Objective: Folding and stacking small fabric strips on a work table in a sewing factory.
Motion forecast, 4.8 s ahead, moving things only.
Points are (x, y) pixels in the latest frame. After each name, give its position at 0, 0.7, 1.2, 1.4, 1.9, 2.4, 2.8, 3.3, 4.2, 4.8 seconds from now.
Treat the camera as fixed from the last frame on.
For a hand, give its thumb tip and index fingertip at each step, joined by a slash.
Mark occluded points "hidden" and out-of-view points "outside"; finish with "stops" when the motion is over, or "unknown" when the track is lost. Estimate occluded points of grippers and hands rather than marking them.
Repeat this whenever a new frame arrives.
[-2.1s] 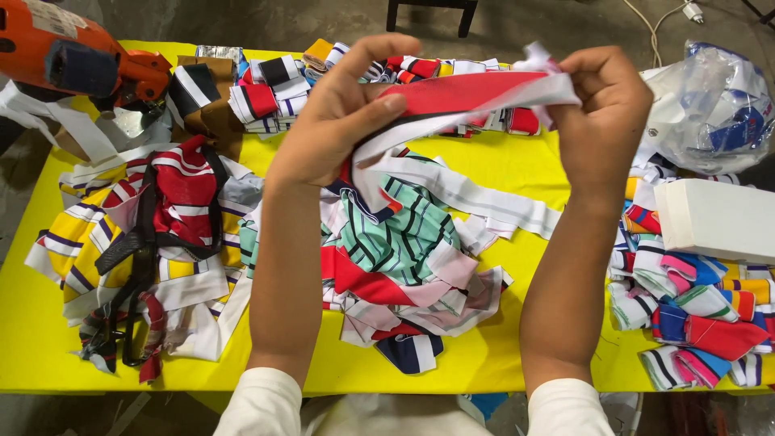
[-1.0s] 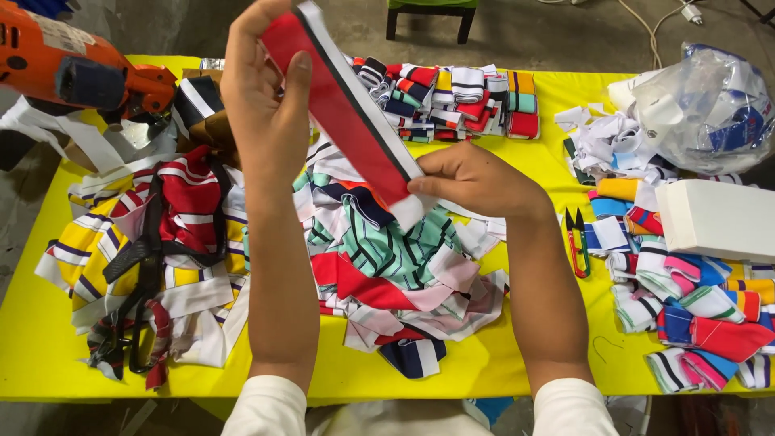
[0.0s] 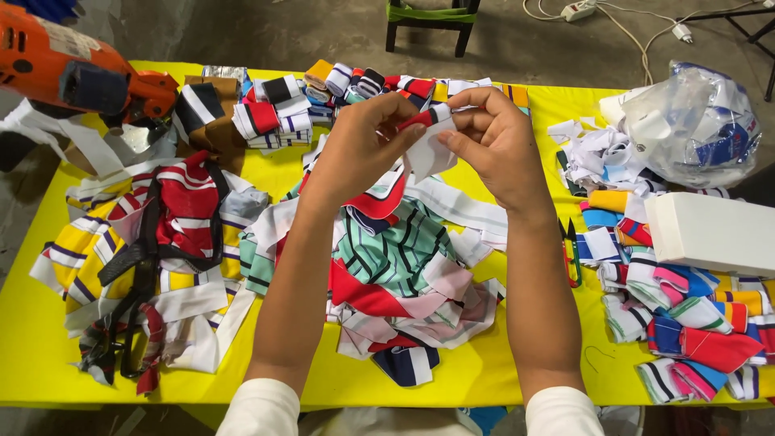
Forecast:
left hand: (423, 131)/(425, 120) (417, 141)/(426, 124) (419, 133)/(428, 124) (424, 134)/(430, 125) (423, 127)/(427, 126) (417, 122)/(423, 121) (416, 123)/(423, 118) (422, 132)/(416, 116) (402, 120)/(418, 115) (427, 124)/(427, 127)
right hand: (441, 141)/(449, 104) (437, 142)/(434, 134) (432, 134)/(425, 134) (438, 130)/(426, 134) (435, 129)/(424, 132) (431, 130)/(422, 130) (433, 130)/(425, 128) (427, 133)/(424, 122) (462, 133)/(447, 120) (441, 122)/(445, 108)

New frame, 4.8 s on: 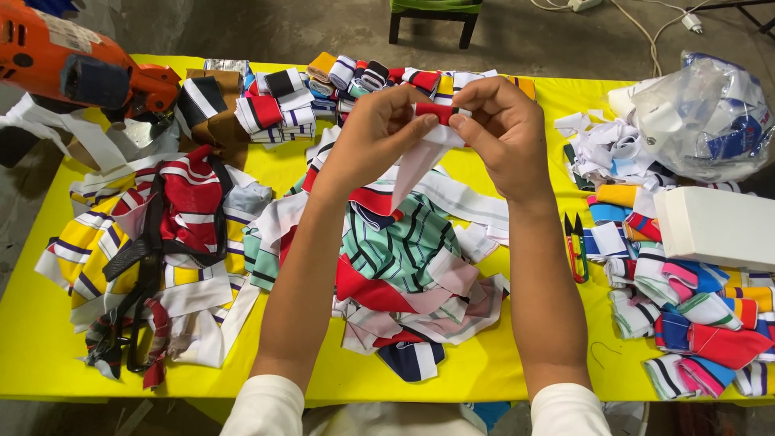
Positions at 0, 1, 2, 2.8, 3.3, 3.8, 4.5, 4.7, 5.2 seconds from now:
red fabric strip with black and white edge: (431, 136) (418, 123) (336, 111) (412, 128) (434, 132) (436, 131) (434, 140) (430, 140) (437, 132)
left hand: (437, 118)/(437, 121) (416, 88)/(420, 83) (147, 60)/(148, 49) (417, 99)/(422, 94) (447, 105)/(444, 103) (444, 113)/(436, 109) (392, 135)/(438, 124) (438, 112)/(447, 94) (456, 119)/(451, 89)
right hand: (452, 116)/(456, 101) (393, 160)/(387, 143) (493, 173)/(485, 145) (480, 122)/(468, 92) (446, 126)/(449, 122) (450, 124)/(450, 98) (470, 113)/(459, 114) (455, 122)/(458, 117) (461, 114)/(463, 106)

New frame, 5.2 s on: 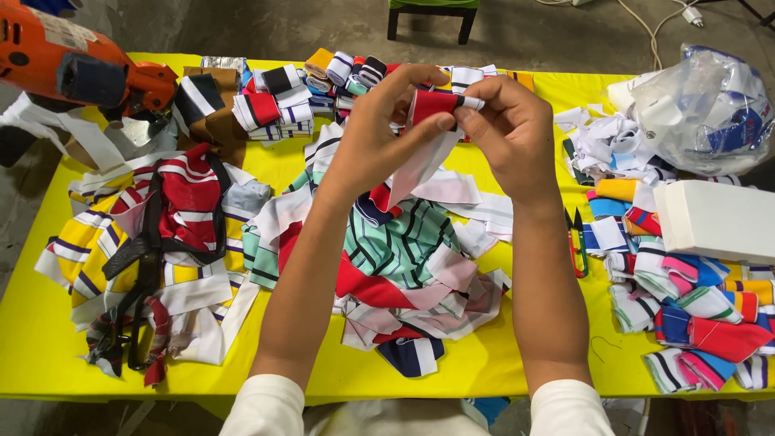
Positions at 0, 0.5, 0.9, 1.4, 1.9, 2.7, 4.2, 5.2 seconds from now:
red fabric strip with black and white edge: (434, 127) (466, 99) (455, 119) (438, 158) (431, 149) (436, 137) (418, 140) (430, 130)
left hand: (453, 114)/(447, 84) (424, 127)/(426, 70) (365, 132)/(382, 77) (443, 151)/(442, 119) (426, 135)/(434, 114) (428, 114)/(436, 112) (429, 103)/(438, 94) (424, 107)/(431, 94)
right hand: (458, 109)/(460, 101) (555, 64)/(553, 64) (596, 58)/(595, 58) (456, 134)/(451, 126) (437, 143)/(431, 126) (448, 123)/(451, 105) (427, 121)/(435, 66) (449, 103)/(450, 86)

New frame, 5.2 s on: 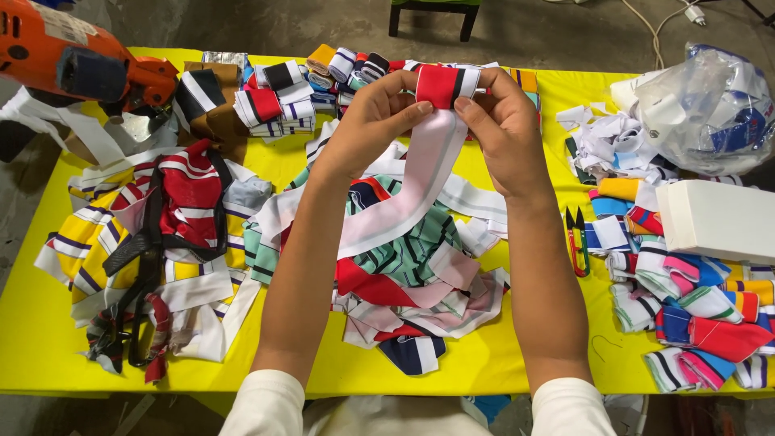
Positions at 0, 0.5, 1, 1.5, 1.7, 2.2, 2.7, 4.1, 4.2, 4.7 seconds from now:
red fabric strip with black and white edge: (436, 127) (433, 130) (438, 133) (422, 129) (399, 115) (338, 96) (322, 76) (458, 150) stops
left hand: (430, 104)/(438, 91) (407, 100)/(419, 94) (415, 83)/(427, 67) (432, 92)/(440, 81) (387, 62)/(390, 55) (240, 30)/(246, 29) (200, 32)/(201, 24) (425, 138)/(452, 126) (436, 136)/(455, 129) (432, 140)/(459, 145)
right hand: (456, 100)/(456, 83) (461, 107)/(466, 92) (464, 112)/(467, 104) (432, 110)/(426, 96) (383, 151)/(380, 171) (443, 167)/(419, 171) (544, 109)/(527, 97) (484, 130)/(474, 118) (483, 135)/(476, 122) (517, 126)/(485, 126)

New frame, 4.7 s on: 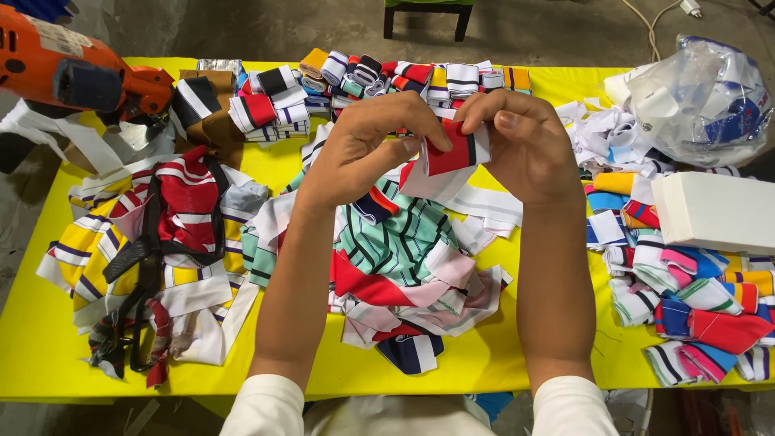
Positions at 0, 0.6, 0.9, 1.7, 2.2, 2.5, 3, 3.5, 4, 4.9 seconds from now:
red fabric strip with black and white edge: (448, 153) (433, 127) (432, 125) (378, 104) (294, 100) (285, 91) (422, 128) (439, 120) (434, 129) (431, 113)
left hand: (419, 139)/(446, 143) (435, 107)/(434, 102) (433, 105)/(437, 101) (346, 51)/(344, 46) (191, 40)/(190, 29) (158, 47)/(152, 31) (429, 117)/(430, 109) (447, 115)/(440, 98) (423, 118)/(433, 104) (429, 103)/(425, 92)
right hand: (506, 124)/(475, 125) (462, 107)/(482, 50) (450, 115)/(457, 47) (387, 175)/(387, 165) (394, 194)/(409, 216) (426, 171)/(437, 188) (444, 130)/(442, 91) (448, 127)/(445, 109) (461, 119)/(458, 102) (436, 118)/(433, 101)

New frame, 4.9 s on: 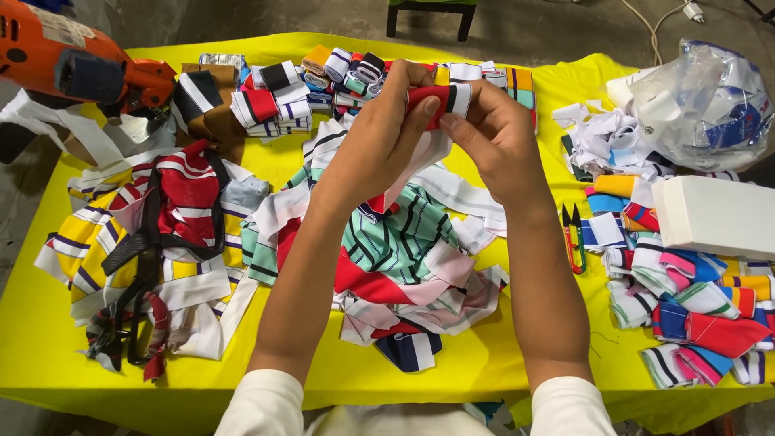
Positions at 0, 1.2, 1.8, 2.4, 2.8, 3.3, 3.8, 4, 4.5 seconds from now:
red fabric strip with black and white edge: (436, 111) (444, 129) (439, 116) (438, 119) (435, 118) (435, 115) (419, 95) (374, 77) (268, 88)
left hand: (434, 101)/(431, 91) (432, 101)/(449, 83) (438, 105)/(438, 90) (413, 95)/(434, 91) (432, 95)/(442, 91) (439, 94)/(448, 92) (414, 73)/(416, 68) (354, 49)/(355, 37) (181, 58)/(187, 40)
right hand: (441, 117)/(438, 99) (474, 100)/(472, 90) (448, 108)/(445, 89) (474, 109)/(459, 92) (460, 100)/(461, 85) (452, 106)/(465, 43) (417, 115)/(419, 86) (367, 161)/(366, 166) (363, 182)/(368, 208)

